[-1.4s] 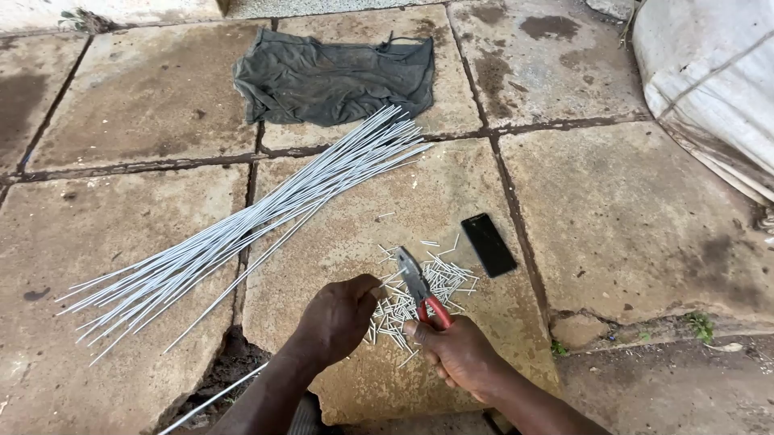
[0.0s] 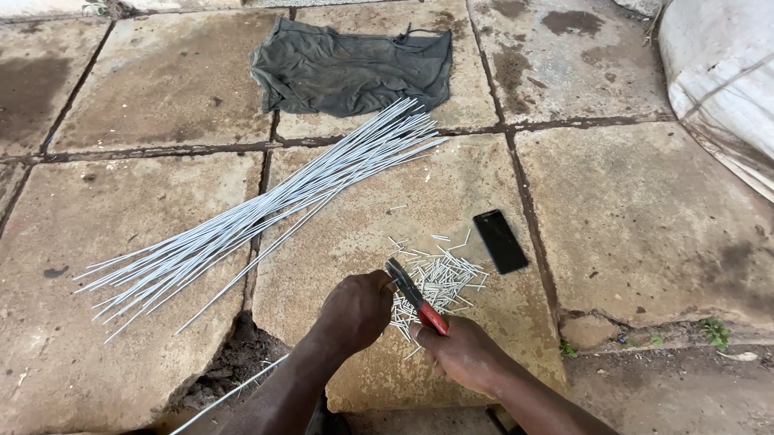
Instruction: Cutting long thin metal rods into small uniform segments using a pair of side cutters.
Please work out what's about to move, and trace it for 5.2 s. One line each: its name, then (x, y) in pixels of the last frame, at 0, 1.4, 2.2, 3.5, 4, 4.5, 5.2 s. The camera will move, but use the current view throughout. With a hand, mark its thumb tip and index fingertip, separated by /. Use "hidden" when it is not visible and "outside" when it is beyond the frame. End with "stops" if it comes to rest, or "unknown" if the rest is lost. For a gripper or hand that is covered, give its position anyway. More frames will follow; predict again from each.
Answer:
red-handled side cutters: (418, 302) (415, 300) (424, 297) (413, 303) (414, 301) (435, 283) (439, 286)
single thin metal rod: (278, 361) (273, 360) (280, 352) (280, 364) (277, 365) (281, 344) (277, 345)
left hand: (388, 285)/(385, 305) (382, 281)/(385, 301) (387, 278)/(399, 284) (386, 279)/(381, 301) (389, 281)/(388, 303) (386, 277)/(388, 292) (375, 280)/(384, 292)
right hand: (410, 326)/(421, 344) (411, 326)/(408, 328) (413, 324)/(419, 351) (410, 327)/(408, 327) (409, 318)/(429, 350) (423, 310)/(424, 335) (430, 307)/(435, 325)

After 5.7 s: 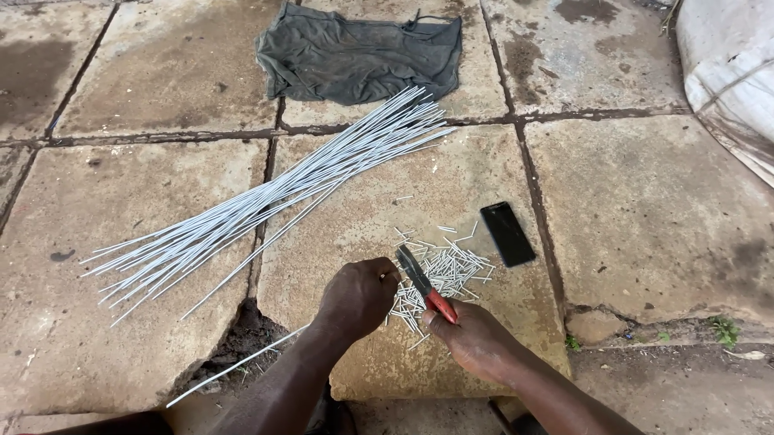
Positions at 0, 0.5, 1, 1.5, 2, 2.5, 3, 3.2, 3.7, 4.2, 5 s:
red-handled side cutters: (428, 290) (427, 290) (432, 291) (433, 280) (432, 282) (427, 290) (439, 281) (441, 279) (444, 277) (433, 287) (431, 287)
single thin metal rod: (287, 337) (287, 341) (290, 341) (301, 336) (266, 370) (288, 349) (297, 324) (306, 322) (396, 265) (302, 327) (310, 322)
left hand: (389, 274)/(396, 286) (390, 275)/(396, 286) (396, 276)/(398, 292) (405, 265)/(412, 273) (391, 271)/(398, 288) (393, 272)/(399, 295) (395, 268)/(395, 282) (399, 268)/(405, 280) (387, 268)/(393, 278) (390, 266)/(397, 284) (399, 268)/(399, 290)
right hand: (422, 314)/(435, 332) (421, 316)/(420, 318) (419, 311)/(432, 337) (425, 303)/(426, 335) (430, 307)/(426, 298) (421, 312)/(436, 332) (424, 303)/(437, 319) (425, 312)/(428, 308) (436, 295)/(431, 319) (429, 311)/(426, 318) (420, 303)/(434, 339)

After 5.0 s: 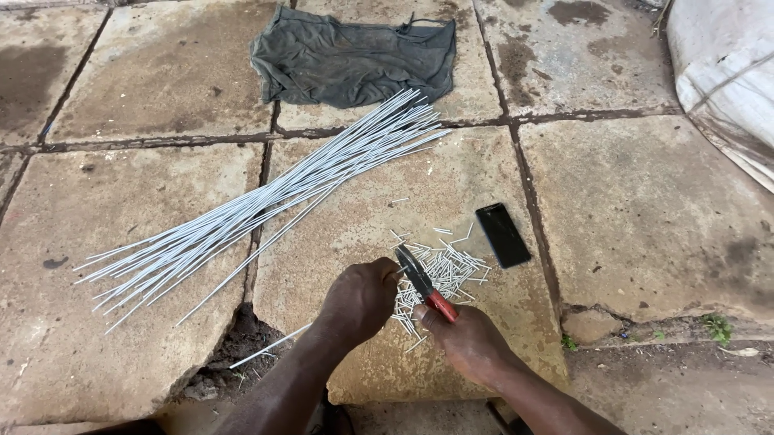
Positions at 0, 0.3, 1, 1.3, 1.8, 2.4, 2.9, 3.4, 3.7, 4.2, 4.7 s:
single thin metal rod: (306, 326) (315, 321) (270, 361) (292, 343) (291, 344) (313, 326) (313, 317) (393, 267) (394, 275) (391, 274) (400, 261)
left hand: (395, 271)/(395, 293) (399, 268)/(399, 279) (379, 274)/(394, 273) (387, 276)/(393, 294) (385, 275)/(401, 283) (398, 271)/(404, 279) (389, 271)/(389, 287) (382, 272)/(396, 282) (387, 277)/(397, 290) (387, 276)/(395, 294) (388, 263)/(391, 280)
right hand: (416, 306)/(430, 342) (414, 317)/(420, 336) (426, 308)/(420, 310) (423, 316)/(416, 305) (423, 317)/(416, 317) (415, 316)/(422, 328) (437, 306)/(444, 315) (427, 306)/(428, 320) (424, 310)/(420, 314) (418, 314)/(429, 334) (423, 305)/(437, 319)

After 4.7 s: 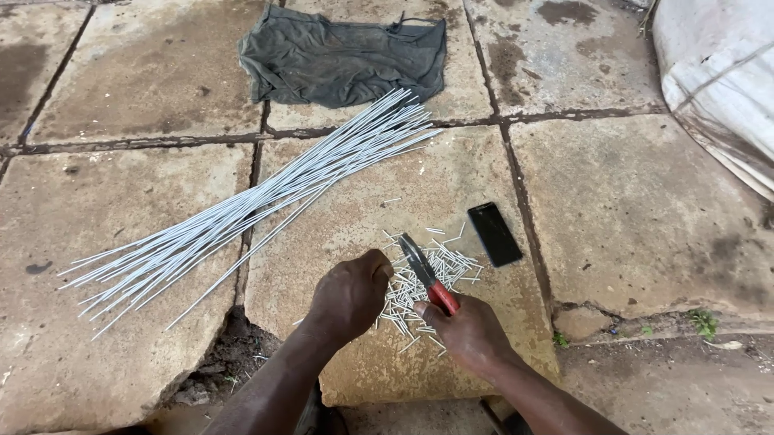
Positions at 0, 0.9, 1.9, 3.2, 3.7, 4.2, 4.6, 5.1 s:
red-handled side cutters: (432, 283) (427, 288) (417, 300) (426, 293) (413, 300) (417, 297) (422, 285) (417, 293)
single thin metal rod: (394, 262) (392, 271) (379, 281) (392, 273) stops
left hand: (383, 264)/(386, 282) (381, 283)/(402, 280) (385, 283)/(395, 298) (383, 285)/(399, 291) (380, 296)/(397, 307) (394, 288)/(389, 309) (383, 277)/(391, 291) (377, 279)/(390, 280)
right hand: (417, 306)/(432, 320) (424, 314)/(419, 302) (409, 320)/(427, 343) (422, 314)/(424, 296) (409, 323)/(424, 342) (406, 321)/(427, 343) (418, 304)/(412, 333) (413, 316)/(412, 297)

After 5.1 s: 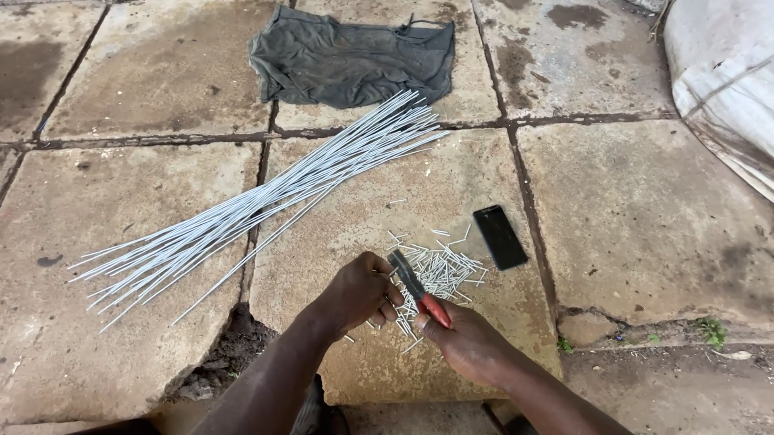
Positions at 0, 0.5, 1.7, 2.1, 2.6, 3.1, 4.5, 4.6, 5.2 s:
red-handled side cutters: (421, 294) (416, 297) (430, 299) (411, 295) (399, 291) (402, 280) (410, 281) (409, 280) (406, 276)
left hand: (381, 279)/(393, 280) (385, 280)/(393, 284) (391, 280)/(392, 283) (418, 262)/(409, 278) (417, 265)/(405, 264) (417, 253)/(410, 256) (425, 247)/(405, 265) (423, 247)/(400, 265) (417, 234)/(404, 260)
right hand: (416, 317)/(416, 298) (413, 320)/(418, 294) (434, 320)/(435, 333) (413, 323)/(401, 310) (506, 270)/(504, 248) (531, 244)/(532, 220) (485, 240)/(518, 221) (495, 219)/(518, 223) (571, 170)/(569, 165)

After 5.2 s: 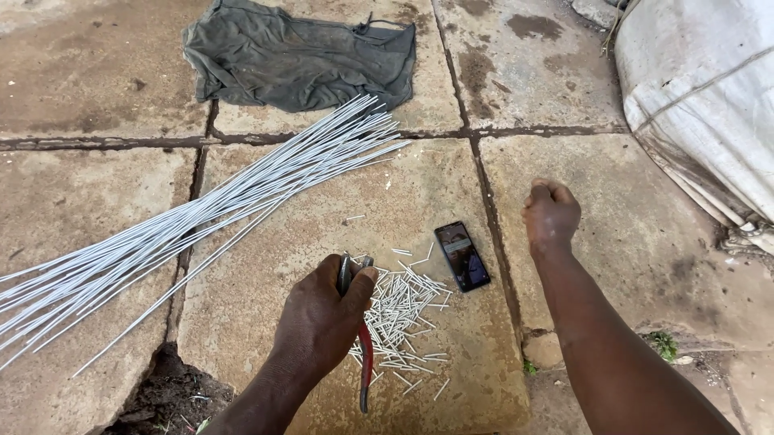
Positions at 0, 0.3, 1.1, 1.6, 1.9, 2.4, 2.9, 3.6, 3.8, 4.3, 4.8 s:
red-handled side cutters: (359, 317) (352, 314) (364, 339) (396, 328) (403, 338) (392, 333) (403, 322) (427, 327) (424, 330) (433, 344) (431, 342)
left hand: (371, 267)/(357, 297) (360, 262)/(354, 289) (369, 276)/(373, 308) (388, 293)/(391, 338) (309, 395)/(315, 392) outside outside (386, 368)/(352, 306) (387, 373)/(379, 336) (365, 362)/(388, 358) (371, 378)/(391, 360)
right hand: (534, 187)/(531, 182) (512, 140)/(514, 162) (366, 393)/(338, 363) (384, 350)/(362, 355) (388, 357)/(402, 385) (399, 378)/(395, 383) (402, 351)/(391, 357) (456, 360)/(460, 409) (463, 361)/(463, 415) (451, 367)/(432, 422) (439, 365)/(423, 418)

